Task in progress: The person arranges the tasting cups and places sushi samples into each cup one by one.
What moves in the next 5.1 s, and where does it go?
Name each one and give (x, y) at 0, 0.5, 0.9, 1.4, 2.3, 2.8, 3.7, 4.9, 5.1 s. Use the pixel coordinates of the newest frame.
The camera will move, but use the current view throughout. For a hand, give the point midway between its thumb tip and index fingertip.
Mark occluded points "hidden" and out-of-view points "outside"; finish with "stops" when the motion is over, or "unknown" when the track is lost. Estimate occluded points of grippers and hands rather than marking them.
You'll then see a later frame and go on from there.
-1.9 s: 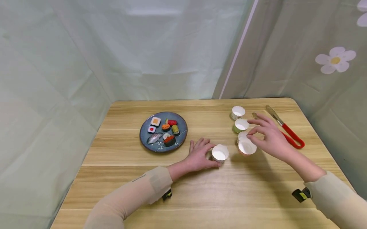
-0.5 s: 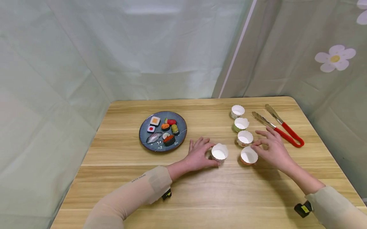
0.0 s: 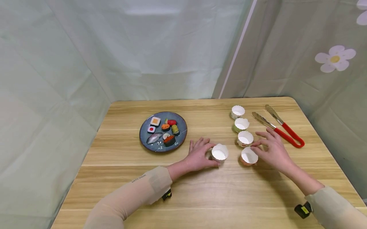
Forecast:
right hand: (247, 149) (247, 147) (247, 145) (243, 141) (224, 144) (220, 146) (220, 148) (221, 144) (222, 142)

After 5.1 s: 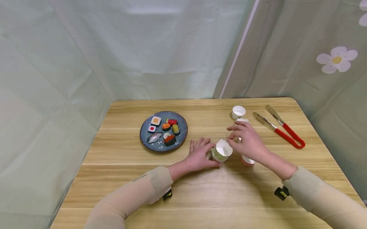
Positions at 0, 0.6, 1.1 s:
green paper cup: (222, 150) (228, 133) (227, 118)
right hand: (223, 142) (229, 126) (228, 111)

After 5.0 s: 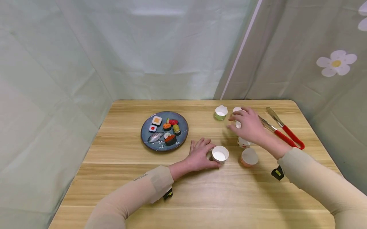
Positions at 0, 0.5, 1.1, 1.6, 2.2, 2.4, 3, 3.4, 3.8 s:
white patterned paper cup: (220, 153) (220, 153) (220, 154) (220, 154) (221, 153) (221, 152) (223, 150) (228, 136) (228, 124)
right hand: (223, 124) (218, 145) (214, 154) (213, 155) (214, 154) (215, 154) (217, 150) (223, 137) (223, 125)

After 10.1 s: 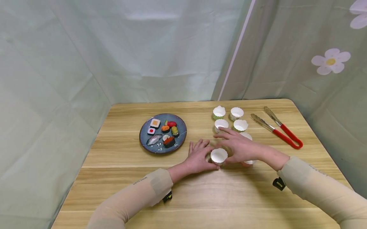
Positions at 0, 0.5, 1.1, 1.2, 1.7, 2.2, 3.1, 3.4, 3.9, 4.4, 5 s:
white patterned paper cup: (218, 155) (219, 156) (219, 156) (219, 155) (220, 155) (221, 151) (228, 136) (227, 138) (224, 140) stops
right hand: (214, 157) (211, 151) (211, 149) (211, 152) (212, 156) (215, 152) (222, 137) (221, 138) (218, 140) stops

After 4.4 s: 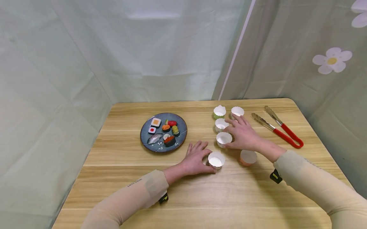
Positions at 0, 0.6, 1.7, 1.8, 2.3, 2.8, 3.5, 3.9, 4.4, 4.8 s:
white scalloped paper cup: (216, 161) (216, 160) (217, 159) (218, 158) (225, 159) stops
right hand: (218, 140) (218, 140) (237, 130) (237, 130) (241, 132) (242, 133) (248, 128) (250, 126) (257, 123) (265, 118)

